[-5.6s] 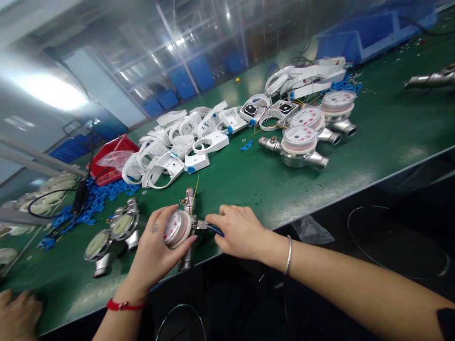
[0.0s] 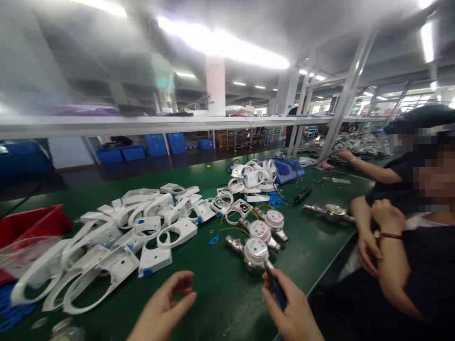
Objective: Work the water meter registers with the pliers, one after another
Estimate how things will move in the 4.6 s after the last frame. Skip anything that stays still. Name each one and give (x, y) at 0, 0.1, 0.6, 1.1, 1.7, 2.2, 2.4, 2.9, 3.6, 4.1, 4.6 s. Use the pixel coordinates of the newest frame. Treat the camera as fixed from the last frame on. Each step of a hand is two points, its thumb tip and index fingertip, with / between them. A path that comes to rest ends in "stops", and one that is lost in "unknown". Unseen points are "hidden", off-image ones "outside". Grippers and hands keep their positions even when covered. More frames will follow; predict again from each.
blue-handled pliers: (274, 282) (285, 257) (252, 222) (256, 260) outside outside outside outside outside outside outside
round white meter register: (256, 250) (256, 250) (254, 255) outside outside outside outside outside outside outside outside
steel water meter body: (255, 263) (255, 263) (256, 266) outside outside outside outside outside outside outside outside
steel water meter with white dial: (259, 233) (259, 233) (258, 233) (247, 279) (201, 314) stops
left hand: (189, 286)/(187, 271) (229, 292)/(219, 271) (259, 261)/(243, 248) outside outside outside outside outside outside outside outside
right hand: (263, 285)/(260, 274) (276, 260)/(275, 252) (262, 248)/(255, 227) (248, 286)/(252, 268) outside outside outside outside outside outside outside

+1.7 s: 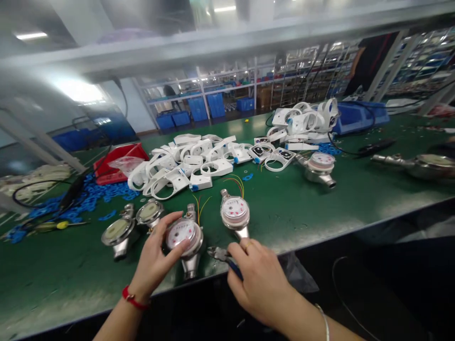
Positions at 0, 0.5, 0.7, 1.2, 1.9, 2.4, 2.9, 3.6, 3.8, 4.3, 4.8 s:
blue-handled pliers: (226, 258) (204, 263) (206, 263) (207, 260) (216, 271) (213, 264) (216, 257) (216, 261) (217, 262) (211, 258) (212, 253)
round white meter register: (183, 236) (174, 249) (173, 250) (174, 250) (184, 247) (186, 247) (186, 246) (185, 255) (186, 253) (184, 243) (189, 242)
steel water meter body: (190, 250) (183, 263) (182, 263) (183, 263) (193, 263) (198, 258) (200, 250) (198, 262) (195, 264) (187, 263) (190, 263)
left hand: (188, 236)/(184, 217) (179, 242)/(180, 234) (180, 243)/(182, 233) (184, 244)/(187, 235) (194, 242)/(191, 228) (192, 232)/(189, 226) (192, 244)/(189, 220) (196, 249)/(197, 236) (198, 239)/(195, 228) (194, 230)/(186, 224) (200, 231)/(194, 225)
right hand: (235, 265)/(230, 259) (211, 272)/(210, 266) (213, 271)/(211, 267) (222, 268)/(215, 264) (227, 279)/(223, 274) (224, 273)/(219, 270) (222, 270)/(222, 259) (214, 273)/(214, 254) (217, 272)/(215, 250) (213, 269)/(207, 252) (213, 264)/(210, 248)

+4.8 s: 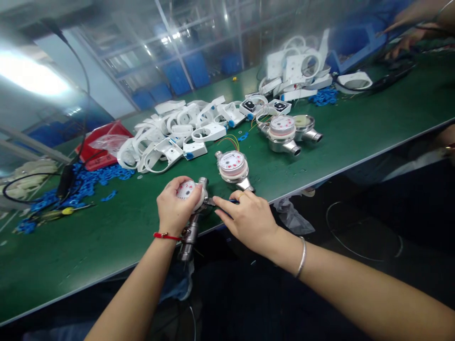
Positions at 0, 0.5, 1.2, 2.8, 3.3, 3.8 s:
blue-handled pliers: (215, 203) (216, 207) (214, 204) (211, 206) (216, 232) (214, 222)
round white meter register: (189, 193) (184, 197) (184, 195) (178, 193) hidden hidden
left hand: (199, 185)/(193, 183) (193, 195)/(190, 179) (193, 191)/(192, 183) (187, 188)/(188, 182) (239, 179)/(242, 182) unknown
right hand: (218, 211)/(213, 199) (219, 212)/(213, 201) (216, 212)/(209, 201) (207, 209)/(204, 200) (221, 235)/(211, 218) (214, 231)/(205, 218)

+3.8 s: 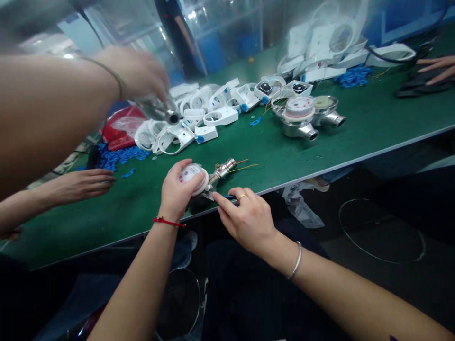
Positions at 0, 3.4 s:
blue-handled pliers: (221, 198) (271, 152)
right hand: (220, 206)/(212, 194) (263, 156)/(263, 154)

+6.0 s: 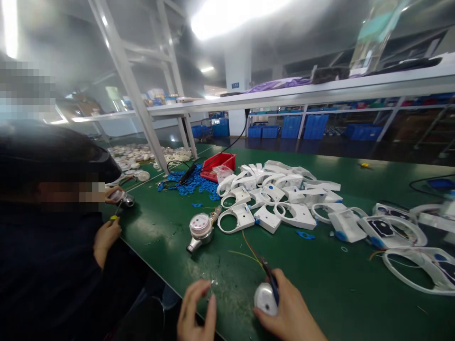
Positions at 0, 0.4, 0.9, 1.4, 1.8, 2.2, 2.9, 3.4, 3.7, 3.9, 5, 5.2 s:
blue-handled pliers: (269, 277) (243, 245) (217, 292) (216, 286) (215, 282) (218, 279) (217, 298) (213, 294) (219, 293) (222, 293) (231, 274) (218, 304)
round white meter register: (266, 299) (246, 252) (251, 250) stops
steel water meter with white dial: (201, 228) (203, 228) (193, 258) (188, 264) (188, 264) (189, 261) (197, 256) (198, 256) (197, 257) (195, 252) (193, 250) (197, 247)
left hand: (205, 298)/(209, 281) (203, 225)/(207, 212) (200, 262)/(193, 245) (196, 273)/(200, 260) (200, 273)/(202, 260) (200, 270)/(203, 258) (208, 266)/(208, 254) (208, 265)/(207, 253) (203, 282)/(212, 248) (203, 263)/(201, 250) (199, 272)/(202, 248) (208, 262)/(204, 245)
right hand: (263, 306)/(266, 285) (240, 247)/(240, 238) (215, 299)/(218, 281) (214, 293)/(219, 278) (222, 291)/(218, 276) (224, 291)/(213, 275) (222, 311)/(220, 291) (219, 309)/(217, 290) (227, 304)/(223, 285) (225, 307)/(225, 286) (231, 295)/(230, 274) (224, 321)/(225, 292)

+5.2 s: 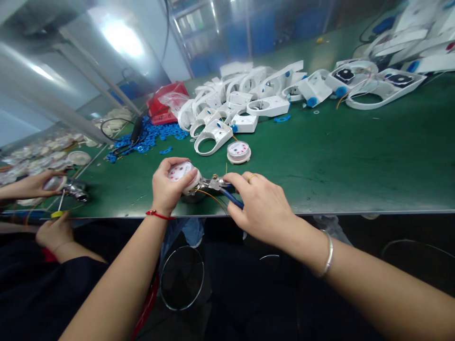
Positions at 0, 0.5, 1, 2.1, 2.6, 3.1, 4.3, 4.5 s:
blue-handled pliers: (223, 189) (212, 188) (211, 189) (209, 195) (214, 190) (211, 196) (224, 195) (223, 195)
steel water meter with white dial: (185, 176) (185, 177) (183, 177) (184, 179) (189, 178) (184, 181) (195, 181) (194, 182)
left hand: (197, 170)/(187, 162) (195, 168)/(189, 161) (193, 169)/(186, 162) (194, 168)/(183, 164) (196, 167)/(183, 166) (188, 169)/(179, 167) (205, 181)/(197, 162) (204, 176)/(196, 166)
right hand: (234, 196)/(225, 179) (221, 197)/(214, 185) (218, 195)/(211, 180) (214, 201)/(205, 186) (222, 196)/(219, 192) (214, 206)/(206, 191) (232, 204)/(227, 192) (233, 203)/(226, 190)

